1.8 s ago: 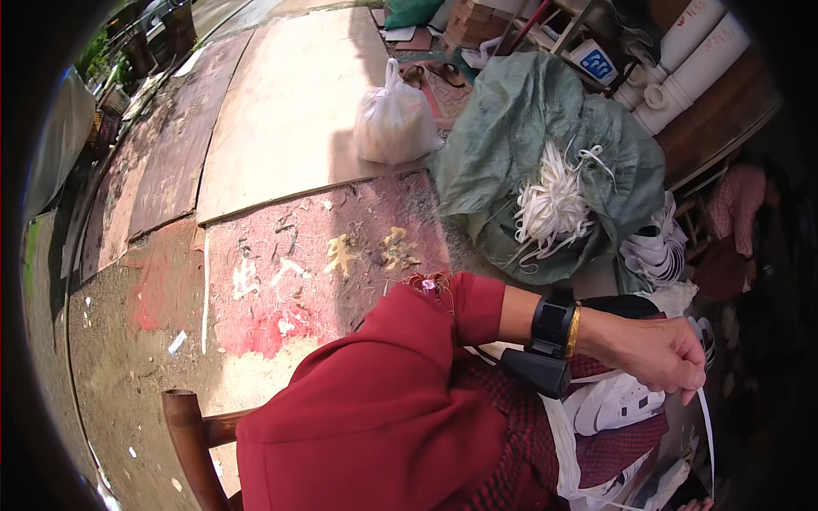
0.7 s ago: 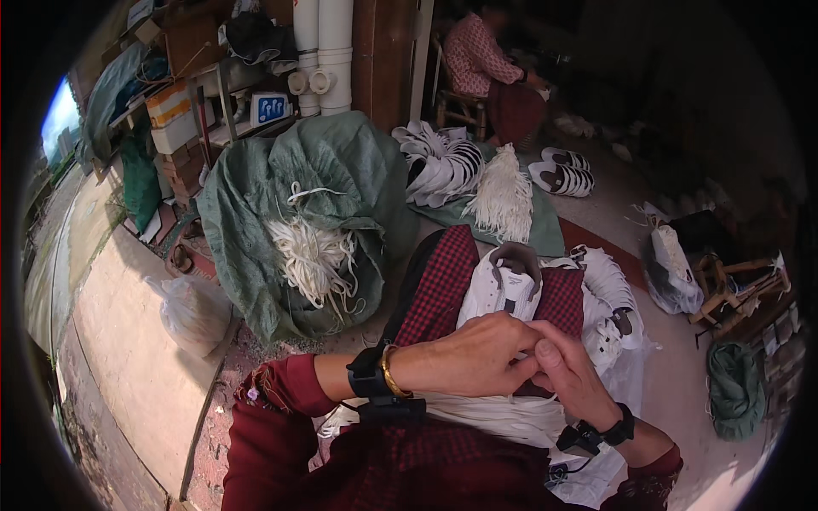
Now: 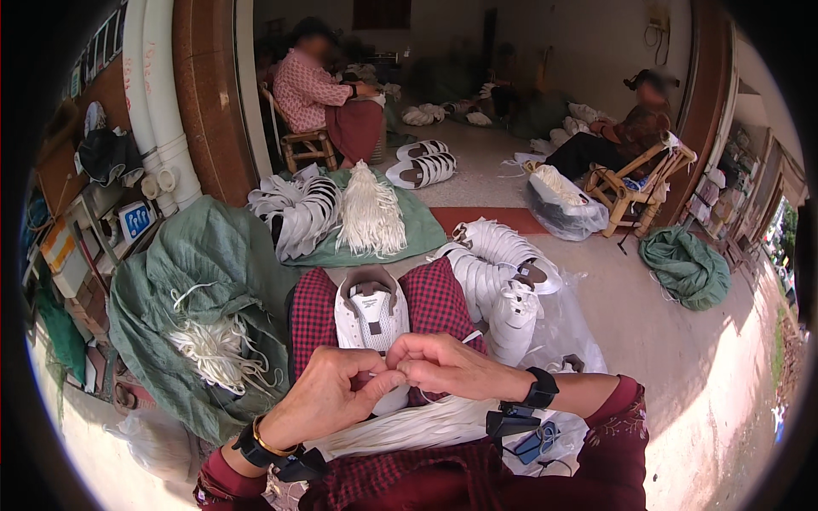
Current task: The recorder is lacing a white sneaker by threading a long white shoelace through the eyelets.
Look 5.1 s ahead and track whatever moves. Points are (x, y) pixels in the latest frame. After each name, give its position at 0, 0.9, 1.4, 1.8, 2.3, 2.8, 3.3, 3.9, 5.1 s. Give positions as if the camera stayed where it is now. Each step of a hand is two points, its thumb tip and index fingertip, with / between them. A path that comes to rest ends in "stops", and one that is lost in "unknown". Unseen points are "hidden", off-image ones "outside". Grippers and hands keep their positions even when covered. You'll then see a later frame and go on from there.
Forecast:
long white shoelace: (406, 373) (427, 337) (421, 339) (405, 338) (395, 350) (352, 349) (355, 348) (386, 348) (384, 360)
left hand: (400, 380)/(388, 378) (373, 356)/(358, 340) (370, 356)/(356, 342) (375, 354)/(360, 339) (377, 359)/(371, 344) (195, 351)/(193, 353) (107, 326)/(98, 311) (352, 357)/(356, 345) (97, 400)/(93, 389)
right hand: (403, 366)/(392, 371) (406, 344)/(411, 336) (402, 344)/(407, 339) (390, 350)/(396, 341) (400, 349)/(398, 344) (410, 353)/(400, 335) (461, 345)/(465, 332) (422, 346)/(414, 331) (683, 279)/(685, 278)

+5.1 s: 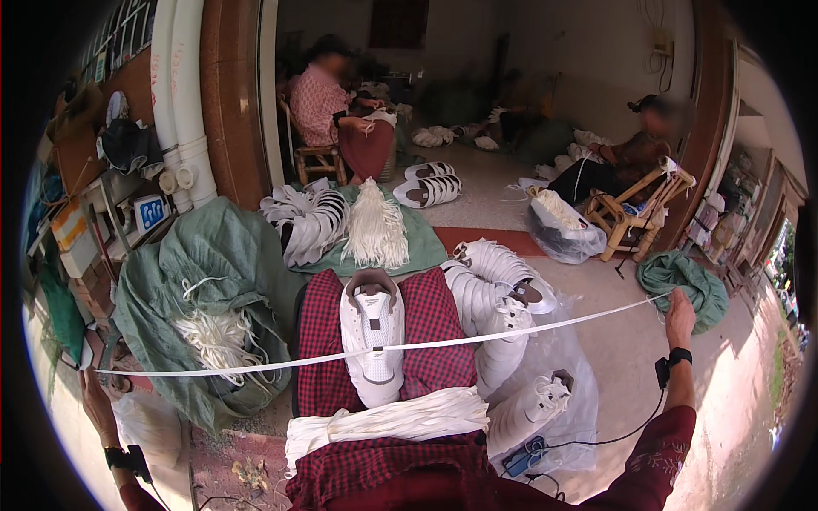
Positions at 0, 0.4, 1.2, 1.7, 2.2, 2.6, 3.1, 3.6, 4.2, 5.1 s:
left hand: (94, 376)/(91, 365) (179, 312)/(182, 294) (349, 350)/(349, 341) (352, 348)/(351, 342) (361, 346)/(360, 341) (343, 343)/(359, 327) (347, 347)/(355, 338) (364, 330)/(350, 330) (376, 321)/(368, 326) (363, 270)/(371, 273)
right hand: (672, 295)/(673, 294) (556, 269)/(554, 263) (406, 347)/(408, 341) (397, 348)/(397, 341) (399, 348)/(396, 339) (401, 344)/(393, 330) (402, 349)/(403, 333) (418, 325)/(400, 335) (403, 329)/(410, 325) (400, 275)/(393, 277)

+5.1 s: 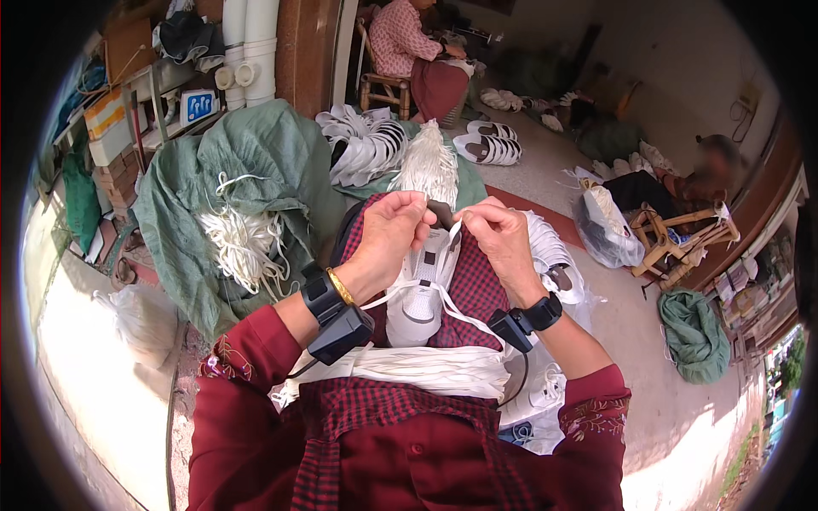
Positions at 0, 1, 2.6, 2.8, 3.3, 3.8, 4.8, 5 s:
long white shoelace: (426, 284) (427, 276) (431, 283) (419, 282) (424, 282) (419, 284) (446, 260) (421, 279)
left hand: (431, 203)/(436, 209) (429, 199)/(435, 209) (431, 57)/(429, 28) (383, 306)/(385, 284) (389, 308)/(400, 301) (367, 278)/(376, 246) (439, 282)/(453, 275) (415, 318)/(417, 305)
right hand: (466, 219)/(457, 219) (429, 242)/(418, 236) (460, 212)/(457, 235) (446, 217)/(446, 237) (451, 222)/(448, 240) (450, 223)/(446, 241) (446, 224)/(438, 242) (449, 226)/(439, 243)

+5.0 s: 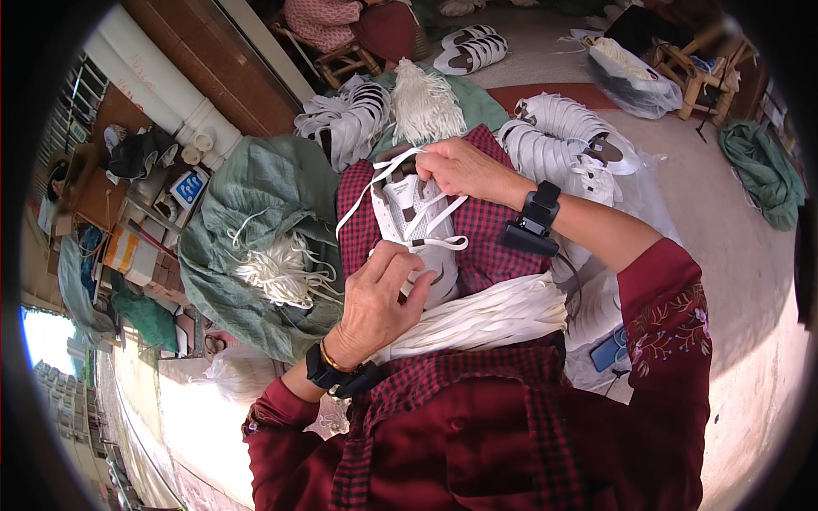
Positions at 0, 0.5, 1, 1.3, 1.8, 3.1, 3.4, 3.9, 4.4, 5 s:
long white shoelace: (424, 230) (401, 150) (381, 156) (292, 225) (339, 214) (439, 222) (413, 228) (405, 223) (441, 219) (487, 198)
left hand: (429, 276)/(418, 264) (434, 290)/(441, 268) (411, 244)/(402, 240) (415, 244)/(406, 241) (386, 216)/(380, 212) (300, 244)/(312, 240) (378, 229)/(359, 206) (407, 226)/(387, 192) (414, 227)/(396, 192) (391, 223)/(374, 190)
right hand: (421, 164)/(426, 184) (319, 1)/(310, 2) outside/(358, 44) outside/(245, 50) unknown

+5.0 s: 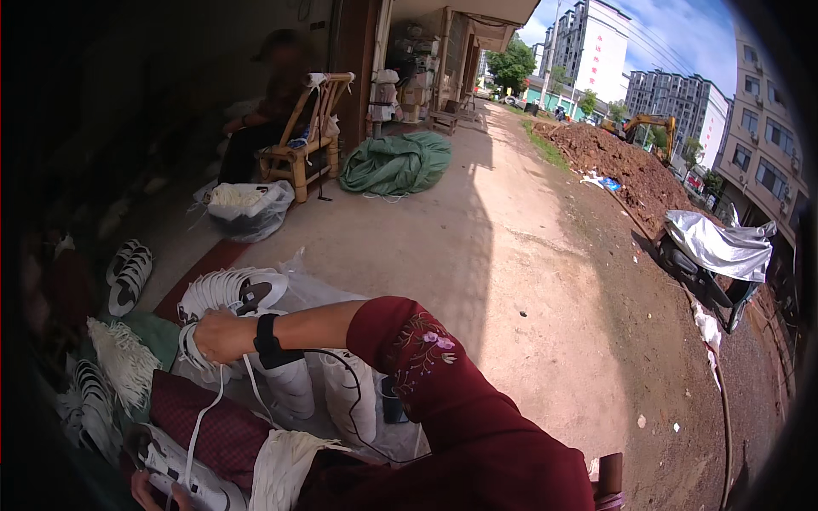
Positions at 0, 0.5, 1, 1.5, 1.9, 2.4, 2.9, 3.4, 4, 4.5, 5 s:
long white shoelace: (204, 415) (198, 467) (200, 470) (198, 474) (201, 478) (189, 485) (173, 504) (193, 476) (192, 476) (192, 474) (205, 476)
left hand: (175, 485)/(146, 470) (185, 478)/(154, 470) (188, 484)/(179, 492) (187, 482)/(178, 491) (193, 509)/(181, 507) unknown
right hand: (210, 362)/(212, 357) (206, 440)/(188, 437) (205, 427)/(226, 418) (211, 452)/(195, 451) (214, 426)/(207, 420) (311, 224)/(310, 219) (293, 214)/(287, 210) (202, 455)/(199, 448) (201, 463)/(194, 455) (200, 461)/(197, 456) (205, 467)/(189, 462)

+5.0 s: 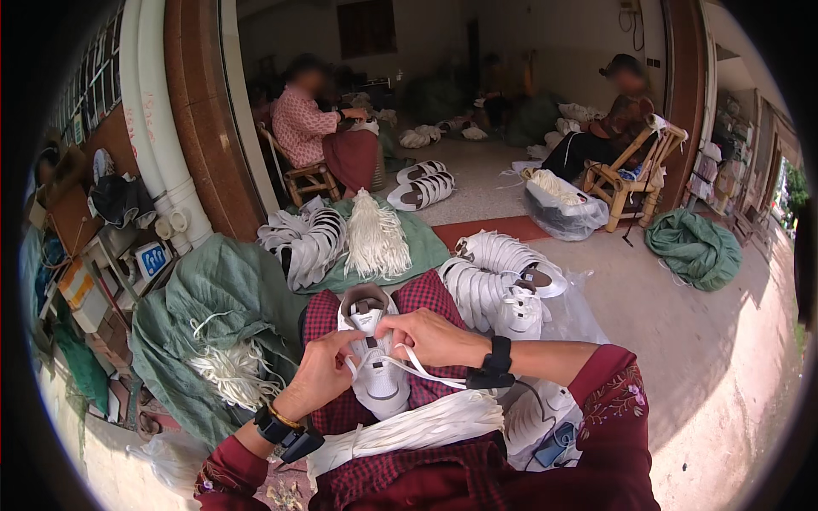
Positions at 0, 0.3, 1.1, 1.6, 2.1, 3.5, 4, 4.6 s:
long white shoelace: (387, 360) (384, 357) (388, 362) (393, 361) (390, 361) (381, 346) (369, 346) (373, 353)
left hand: (355, 363)/(364, 344) (347, 349)/(362, 343) (359, 353)/(351, 350) (382, 335)/(388, 339) (383, 335)/(383, 342) (348, 367)/(334, 350) (340, 331)/(338, 325) (355, 356)/(348, 348)
right hand: (396, 356)/(386, 341) (399, 345)/(397, 337) (371, 321)/(388, 331) (376, 305)/(375, 320) (377, 313)/(369, 317) (453, 304)/(445, 288) (385, 350)/(378, 346) (373, 350)/(382, 340)

